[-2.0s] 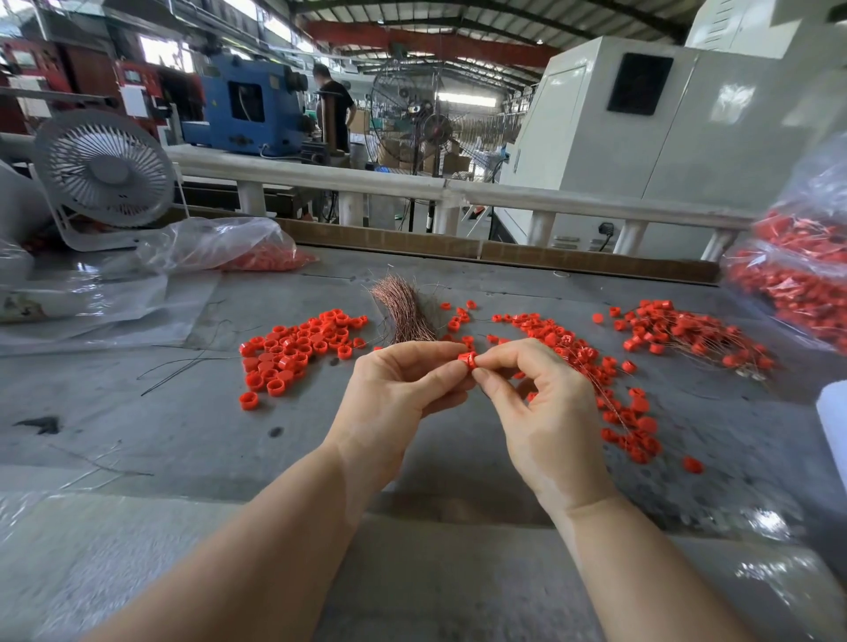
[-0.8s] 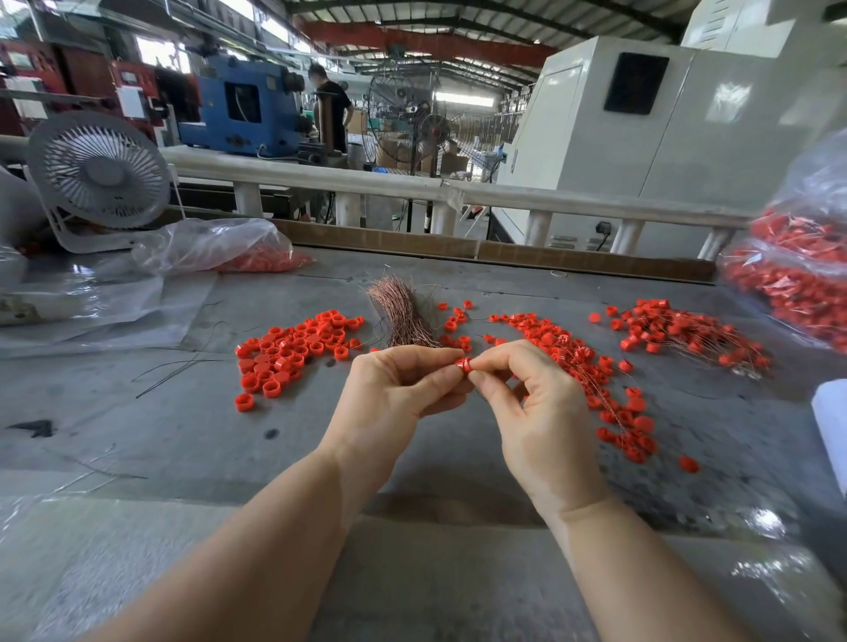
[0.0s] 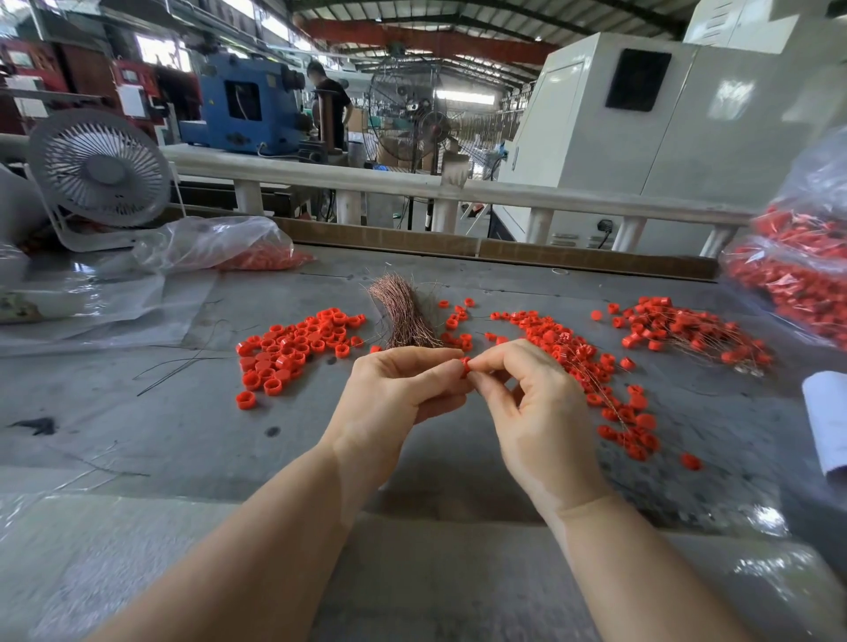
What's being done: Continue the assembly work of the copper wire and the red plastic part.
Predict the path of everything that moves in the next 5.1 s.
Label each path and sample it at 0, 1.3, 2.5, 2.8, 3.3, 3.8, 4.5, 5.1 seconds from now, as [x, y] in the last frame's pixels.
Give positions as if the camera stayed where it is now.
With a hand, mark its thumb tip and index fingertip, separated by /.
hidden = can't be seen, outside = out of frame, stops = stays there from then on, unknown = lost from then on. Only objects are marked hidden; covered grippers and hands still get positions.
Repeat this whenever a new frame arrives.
thin copper wire: hidden hidden hidden hidden hidden [455, 388] [445, 406] [448, 400]
left hand: [460, 367]/[467, 357] [463, 367]/[473, 349] [466, 373]/[475, 360] [463, 368]/[472, 358] [461, 349]/[488, 361] [464, 355]/[490, 366] [479, 371]/[470, 375] [462, 369]/[471, 360]
right hand: [473, 368]/[470, 371] [479, 361]/[471, 360] [475, 360]/[464, 356] [470, 366]/[460, 355] [471, 370]/[479, 363] [471, 365]/[478, 371] [464, 381]/[475, 383] [464, 376]/[475, 354]

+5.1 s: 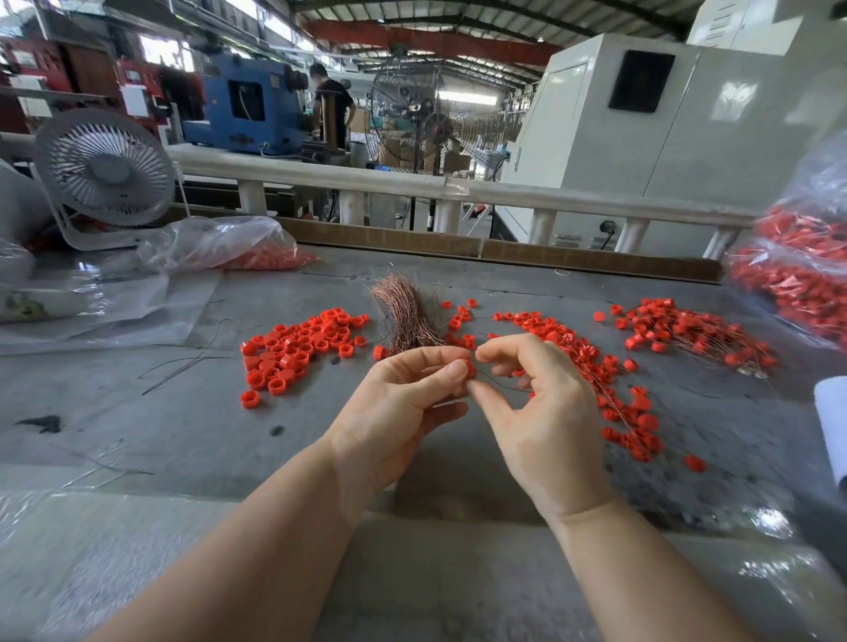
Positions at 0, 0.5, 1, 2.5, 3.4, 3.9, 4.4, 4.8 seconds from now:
red plastic cap: [470, 369] [453, 373] hidden hidden [469, 362] stops
thin copper wire: [453, 401] [477, 373] [459, 369] [473, 367] [480, 382] [482, 392] [486, 399] [485, 401]
left hand: [467, 370]/[475, 361] [448, 364]/[463, 353] [461, 379]/[452, 361] [463, 373]/[473, 362] [462, 370]/[474, 357] [471, 377]/[473, 363] stops
right hand: [468, 376]/[480, 354] [481, 370]/[482, 358] [488, 370]/[482, 361] [481, 369]/[471, 361] [481, 356]/[469, 351] [478, 360]/[468, 356] stops

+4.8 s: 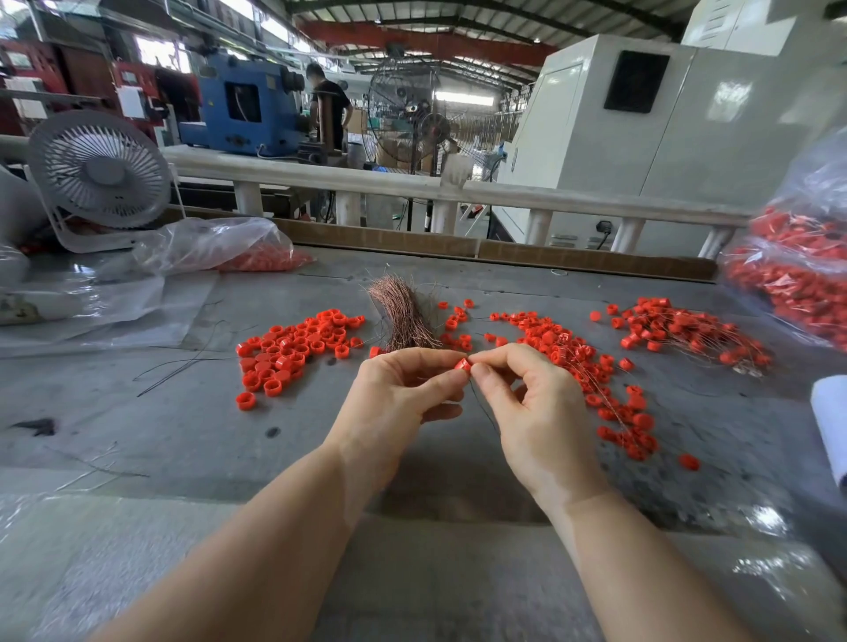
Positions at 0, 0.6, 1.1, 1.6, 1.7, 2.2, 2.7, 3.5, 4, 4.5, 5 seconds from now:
small red plastic insert: hidden hidden hidden hidden hidden hidden hidden [473, 367] [472, 376] [477, 411] [477, 411]
thin copper wire: [482, 401] [483, 399] [484, 402] [479, 407] [478, 408] [473, 413] [475, 413] [478, 397] [475, 409] [473, 390] [471, 372]
left hand: [469, 375]/[474, 362] [466, 369]/[475, 360] [467, 372]/[479, 362] [463, 364]/[483, 365] [463, 364]/[482, 366] [462, 371]/[479, 363] [464, 373]/[478, 361] [471, 376]/[477, 366] [466, 380]/[476, 371] [455, 374]/[460, 364] [445, 370]/[474, 365]
right hand: [473, 362]/[462, 363] [473, 363]/[466, 360] [473, 368]/[469, 373] [453, 380]/[459, 359] [452, 382]/[458, 358] [469, 368]/[461, 367] [464, 373]/[463, 373] [481, 358]/[483, 366] [475, 365]/[477, 376] [494, 375]/[495, 386] [485, 369]/[469, 372]

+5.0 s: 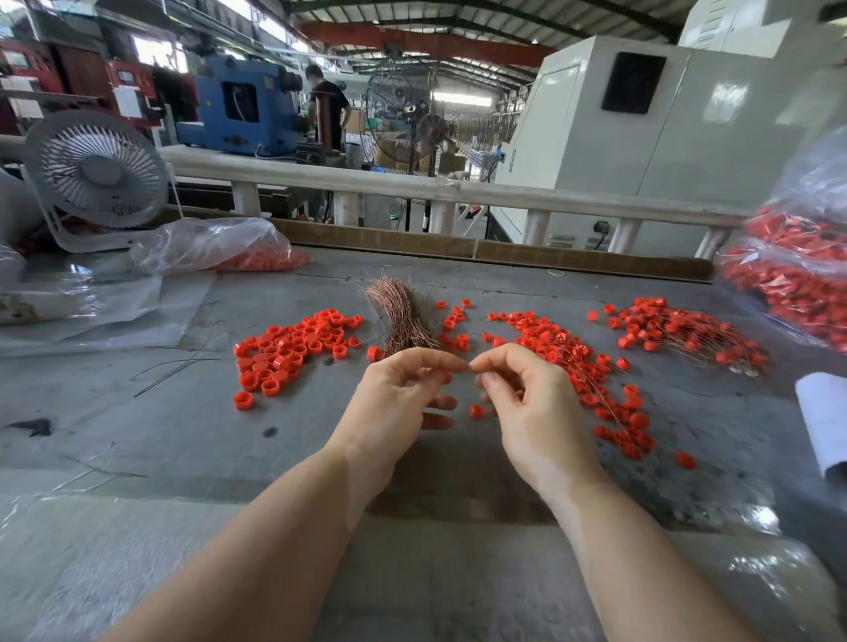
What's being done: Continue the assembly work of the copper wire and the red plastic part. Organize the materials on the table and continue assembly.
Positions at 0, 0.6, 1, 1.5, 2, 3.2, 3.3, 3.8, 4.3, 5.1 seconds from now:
thin copper wire: [468, 372] [466, 380] [466, 381] [463, 376] [453, 379] [451, 376] [452, 375] [442, 370] [467, 356] hidden
left hand: [442, 370]/[471, 366] [466, 377]/[467, 382] [466, 378]/[468, 382] [465, 373]/[466, 382] [450, 366]/[456, 375] [440, 360]/[446, 365] [441, 359]/[445, 364] [408, 341]/[414, 348] [425, 360]/[430, 366] [405, 345]/[411, 350]
right hand: [482, 369]/[467, 372] [464, 385]/[459, 382] [462, 387]/[455, 381] [461, 390]/[456, 376] [459, 382]/[452, 388] [461, 382]/[454, 385] [462, 380]/[455, 385] [470, 383]/[463, 387] [514, 351]/[503, 350] [512, 372]/[496, 341]

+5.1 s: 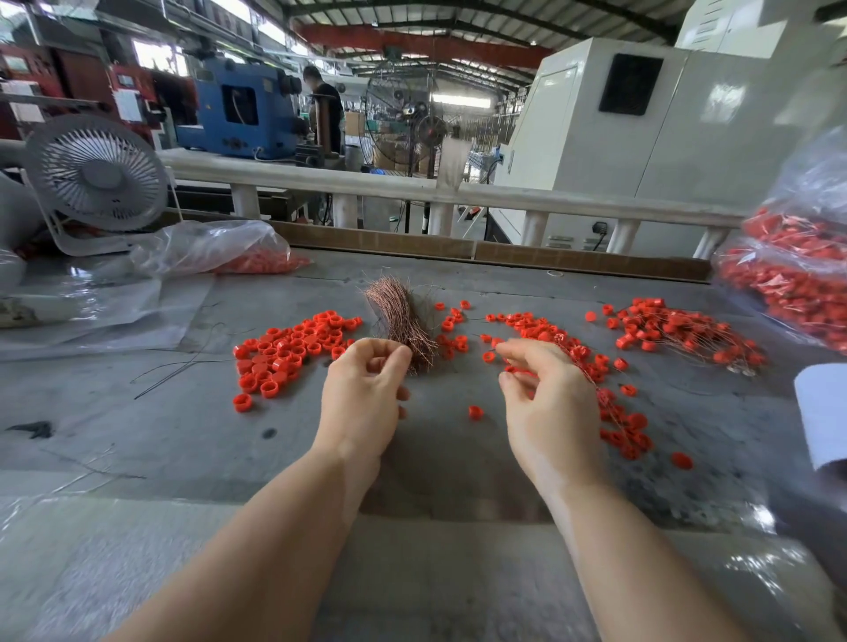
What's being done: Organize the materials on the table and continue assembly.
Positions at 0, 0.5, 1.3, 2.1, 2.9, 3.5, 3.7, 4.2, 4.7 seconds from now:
left hand: [402, 346]/[408, 351] [438, 365]/[440, 374] [416, 357]/[414, 359] [420, 355]/[419, 362] [423, 357]/[420, 363] [433, 367]/[436, 370] [439, 368]/[440, 372] stops
right hand: [509, 372]/[493, 342] [463, 376]/[447, 342] [475, 356]/[460, 348] [456, 329]/[442, 319] [465, 348]/[455, 350] [485, 363]/[476, 375] [487, 374]/[477, 378] [480, 369]/[474, 371] [477, 371]/[467, 374]

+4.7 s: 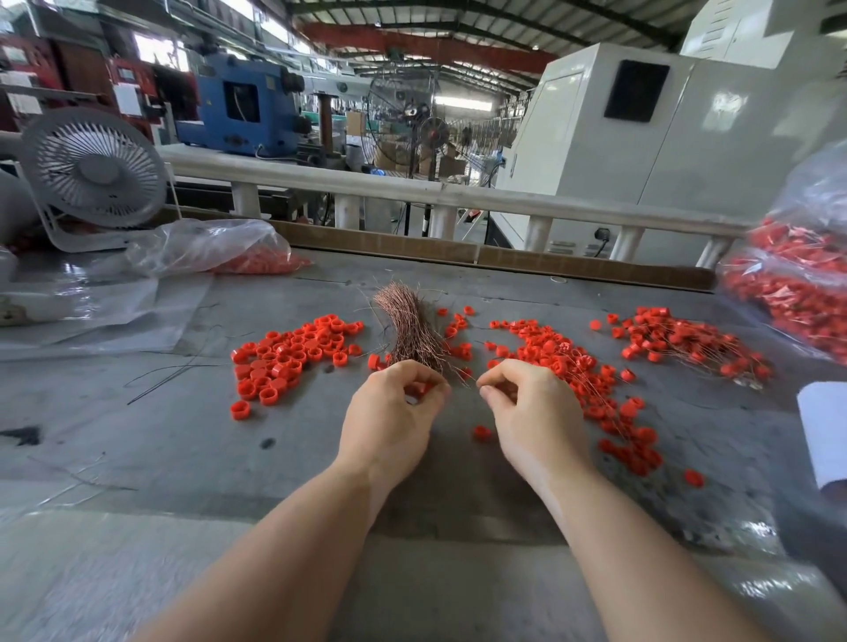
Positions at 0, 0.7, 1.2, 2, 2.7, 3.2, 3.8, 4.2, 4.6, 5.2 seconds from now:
thin copper wire: [464, 383] [460, 384] [472, 367] [470, 348] [470, 347] [477, 346] [479, 327] [414, 315] hidden hidden
left hand: [447, 379]/[449, 384] [450, 388]/[458, 399] [464, 392]/[467, 397] [426, 359]/[432, 371] [408, 348]/[415, 366] [410, 354]/[418, 368] [451, 386]/[450, 391] [457, 386]/[456, 396] [439, 377]/[439, 391] [410, 357]/[418, 369]
right hand: [484, 381]/[474, 384] [465, 382]/[464, 386] [486, 364]/[479, 366] [510, 355]/[507, 360] [530, 351]/[524, 355] [542, 348]/[535, 352] [514, 346]/[511, 348] [434, 325]/[430, 329] [420, 328]/[399, 324] [417, 350]/[412, 347]

